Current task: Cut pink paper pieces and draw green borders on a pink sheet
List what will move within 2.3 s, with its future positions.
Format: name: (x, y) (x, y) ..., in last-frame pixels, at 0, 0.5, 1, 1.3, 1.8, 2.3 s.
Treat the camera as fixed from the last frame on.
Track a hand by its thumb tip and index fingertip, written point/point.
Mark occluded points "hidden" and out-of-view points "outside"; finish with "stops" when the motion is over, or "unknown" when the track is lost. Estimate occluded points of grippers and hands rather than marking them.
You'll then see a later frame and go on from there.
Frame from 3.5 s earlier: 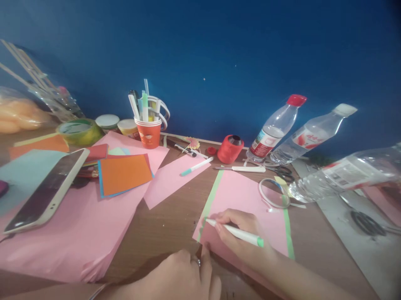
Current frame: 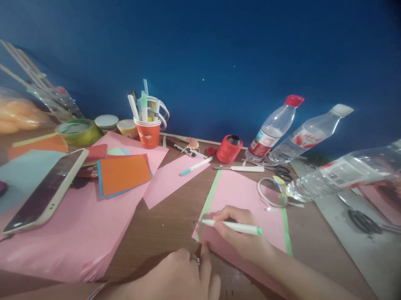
white marker with green tip and end: (232, 227) (228, 237) (228, 235) (231, 222) (227, 232) (230, 224)
right hand: (215, 223)/(216, 229) (212, 238)/(216, 243) (212, 235)/(218, 242) (218, 218)/(219, 225) (212, 231)/(215, 236) (214, 224)/(214, 228)

